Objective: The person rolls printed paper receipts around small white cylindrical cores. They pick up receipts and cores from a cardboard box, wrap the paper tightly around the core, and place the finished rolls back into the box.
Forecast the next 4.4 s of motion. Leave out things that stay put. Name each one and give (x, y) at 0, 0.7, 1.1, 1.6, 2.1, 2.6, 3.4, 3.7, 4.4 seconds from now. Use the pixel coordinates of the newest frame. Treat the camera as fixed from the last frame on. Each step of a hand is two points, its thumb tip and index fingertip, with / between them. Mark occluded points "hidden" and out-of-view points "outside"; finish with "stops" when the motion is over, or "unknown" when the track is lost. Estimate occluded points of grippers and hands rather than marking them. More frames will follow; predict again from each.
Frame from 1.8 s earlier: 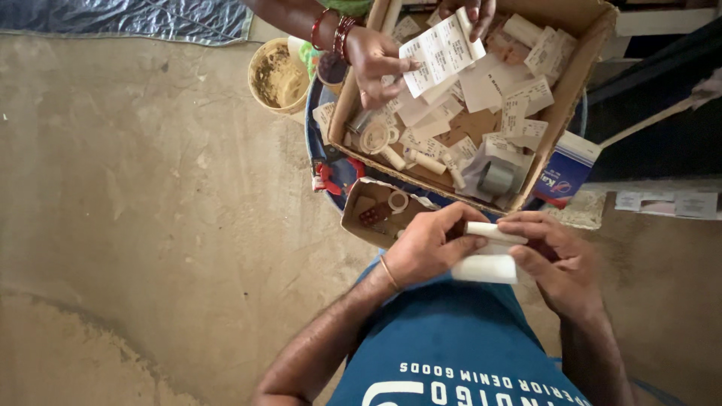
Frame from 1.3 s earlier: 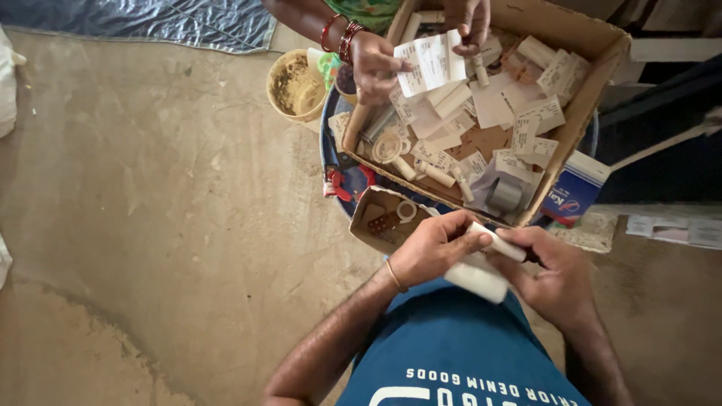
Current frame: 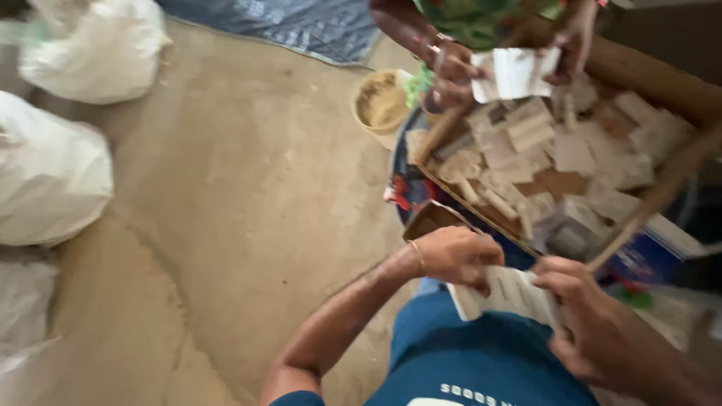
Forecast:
white IVORY label roll: (505, 295) (535, 282) (547, 288) (548, 282) (552, 282) (549, 296) (555, 292) (557, 294) (551, 282)
left hand: (490, 295)/(499, 271) (547, 261)/(552, 249) (549, 267)/(555, 256) (546, 257)/(547, 249) (544, 255)/(540, 252) (543, 276)/(553, 264) (550, 282)/(558, 269) (547, 281)/(550, 272) (542, 281)/(542, 259)
right hand: (565, 336)/(540, 280) (558, 269)/(561, 251) (563, 272)/(566, 262) (560, 286)/(570, 249) (570, 276)/(570, 257) (574, 283)/(568, 268) (568, 297)/(567, 270) (567, 290)/(566, 269) (558, 286)/(569, 253)

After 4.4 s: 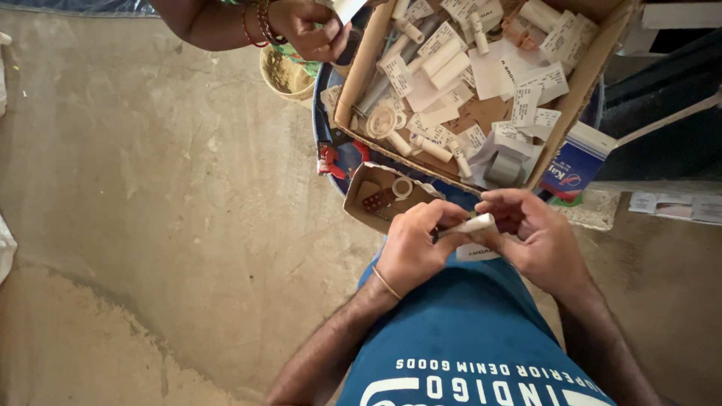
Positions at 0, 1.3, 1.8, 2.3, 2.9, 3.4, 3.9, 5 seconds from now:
white IVORY label roll: (475, 236) (446, 221) (451, 224) (455, 236) (448, 240) (444, 234) (438, 239) (579, 209)
rolled printed receipt: (434, 149) (434, 149) (434, 149) (434, 149) (434, 149) (434, 149) (434, 149) (449, 156)
left hand: (467, 237)/(462, 216) (449, 226)/(439, 192) (446, 228)/(445, 205) (451, 244)/(451, 218) (444, 235)/(441, 227) (433, 218)/(428, 224) (428, 213)/(424, 244) (425, 156)/(426, 154)
right hand: (482, 237)/(486, 201) (445, 253)/(467, 179) (468, 231)/(469, 204) (468, 236)/(467, 221) (537, 198)/(533, 195) (456, 244)/(466, 215) (457, 250)/(459, 228) (583, 210)/(581, 197)

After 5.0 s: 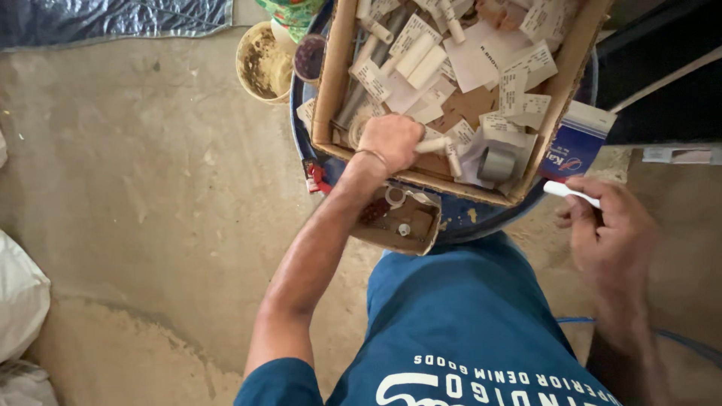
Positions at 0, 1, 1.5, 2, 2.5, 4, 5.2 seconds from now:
white IVORY label roll: (570, 194) (545, 173) (550, 180) (524, 218) (632, 236) (635, 277) (622, 272)
rolled printed receipt: (432, 145) (560, 161) (562, 169) (516, 204) (627, 221) (628, 261) (615, 258)
rolled printed receipt: (455, 162) (455, 162) (451, 149) (501, 176) (630, 190) (618, 244) (606, 241)
gray plastic cap: (496, 164) (496, 164) (496, 164) (496, 164) (496, 164) (453, 132) (435, 117)
creased white paper sheet: (493, 145) (493, 145) (493, 145) (493, 145) (470, 147) (634, 223) (618, 222)
left hand: (408, 148)/(409, 145) (437, 142)/(451, 139) (425, 148)/(424, 139) (457, 179)/(460, 159) (452, 139)/(445, 137) (441, 156)/(442, 114) (465, 140)/(466, 131)
right hand: (574, 194)/(571, 181) (568, 163)/(580, 161) (573, 168)/(583, 164) (531, 179)/(526, 172) (664, 201)/(665, 198) (661, 237)/(658, 234) (651, 233)/(638, 228)

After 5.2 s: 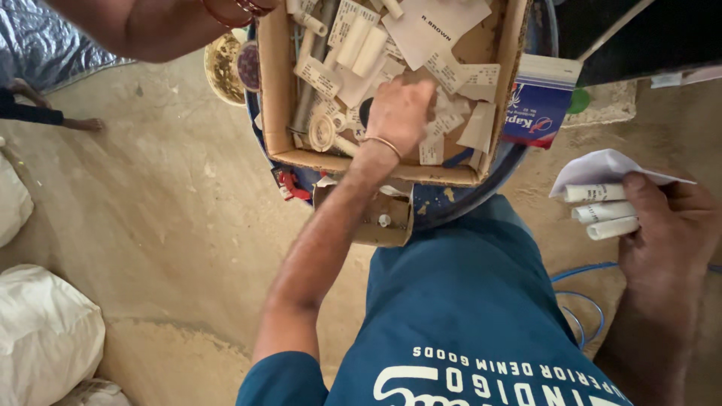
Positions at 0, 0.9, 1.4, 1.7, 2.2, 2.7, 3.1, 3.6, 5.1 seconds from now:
rolled printed receipt: (605, 212) (599, 213) (601, 213) (599, 211) (594, 209) stops
rolled printed receipt: (596, 193) (588, 194) (591, 195) (589, 193) (584, 191) stops
creased white paper sheet: (605, 169) (597, 171) (599, 171) (597, 169) (592, 166) stops
left hand: (428, 113)/(427, 103) (416, 113)/(431, 101) (419, 91)/(434, 84) (422, 105)/(425, 100) (431, 99)/(433, 101) (425, 111)/(449, 94) (424, 110)/(444, 84) (427, 111)/(443, 87) (477, 139)/(483, 117)
right hand: (638, 179)/(624, 174) (627, 182)/(616, 182) (627, 177)/(613, 177) (625, 175)/(610, 167) (622, 170)/(600, 162) (625, 172)/(609, 160) (622, 171)/(601, 166) (621, 170)/(600, 162) (617, 173)/(617, 169)

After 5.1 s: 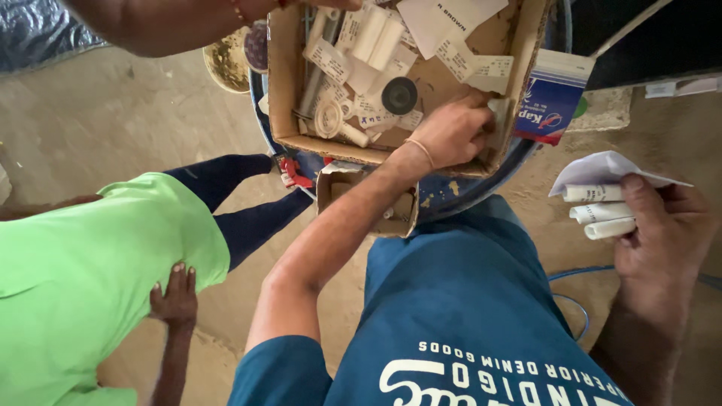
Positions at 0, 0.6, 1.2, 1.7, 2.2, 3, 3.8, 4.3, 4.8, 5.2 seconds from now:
white IVORY label roll: (610, 228) (614, 226) (610, 220) (607, 214) (609, 211) (606, 218) (617, 223) stops
rolled printed receipt: (601, 212) (607, 209) (600, 204) (598, 198) (601, 195) (598, 203) (609, 207) (603, 207) stops
rolled printed receipt: (593, 193) (599, 190) (593, 184) (590, 178) (594, 177) (591, 184) (602, 189) (595, 187) stops
creased white paper sheet: (604, 169) (609, 165) (602, 161) (599, 155) (602, 153) (600, 162) (612, 165) (602, 164) stops
white N. BROWN paper sheet: (451, 19) (451, 19) (451, 19) (451, 19) (451, 19) (451, 19) (451, 19) (451, 19) (451, 19) (469, 1)
wide printed label sheet: (496, 115) (469, 109) (452, 113) (466, 110) (466, 118) (435, 138) stops
printed receipt slip: (491, 72) (491, 72) (491, 72) (491, 72) (491, 72) (486, 104) (480, 126) stops
printed receipt slip: (457, 59) (457, 59) (457, 59) (457, 59) (457, 59) (452, 60) (445, 93) hidden hidden hidden
left hand: (488, 141)/(496, 118) (440, 103)/(443, 104) (430, 103)/(430, 100) (438, 113)/(442, 114) (452, 117)/(459, 87) (469, 95)/(474, 86) (432, 88)/(434, 56) (452, 118)/(456, 80) (441, 98)/(445, 84) (450, 49)/(427, 8)
right hand: (630, 180)/(629, 177) (638, 180)/(637, 166) (633, 174)/(636, 152) (629, 166)/(633, 151) (631, 165)/(627, 161) (630, 175)/(625, 164) (642, 177)/(635, 167) (636, 176)/(630, 168) stops

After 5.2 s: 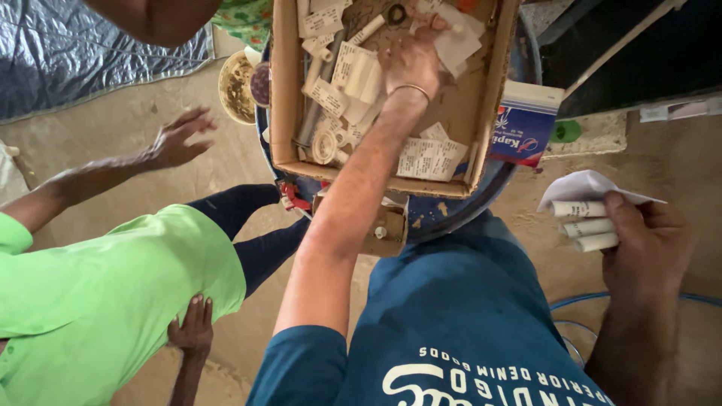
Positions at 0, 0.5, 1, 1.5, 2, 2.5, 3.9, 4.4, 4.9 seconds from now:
white IVORY label roll: (597, 241) (591, 241) (586, 240) (515, 212) (492, 214) (477, 233) (615, 255) (616, 259) (603, 221)
rolled printed receipt: (588, 228) (585, 226) (579, 225) (503, 199) (482, 202) (471, 220) (612, 237) (613, 240) (598, 203)
rolled printed receipt: (580, 209) (573, 208) (569, 208) (491, 182) (464, 192) hidden (605, 214) (606, 219) (580, 182)
creased white paper sheet: (584, 187) (579, 187) (573, 186) (477, 160) (435, 176) (457, 196) (633, 208) (635, 214) (611, 172)
white N. BROWN paper sheet: (453, 39) (447, 43) (448, 59) (455, 121) (401, 178) (423, 192) (629, 179) (633, 185) (597, 146)
left hand: (442, 79)/(420, 42) (436, 78)/(410, 38) (439, 77)/(424, 62) (442, 144)/(437, 139) (410, 183)/(405, 171) (442, 213)/(443, 196) (444, 25)/outside (438, 46)/outside (314, 208)/(309, 217)
right hand: (616, 198)/(609, 193) (611, 197)/(604, 190) (604, 196)/(594, 190) (516, 161)/(506, 157) (484, 170)/(490, 145) (473, 195)/(468, 175) (647, 217)/(649, 207) (651, 219)/(653, 210) (626, 172)/(626, 171)

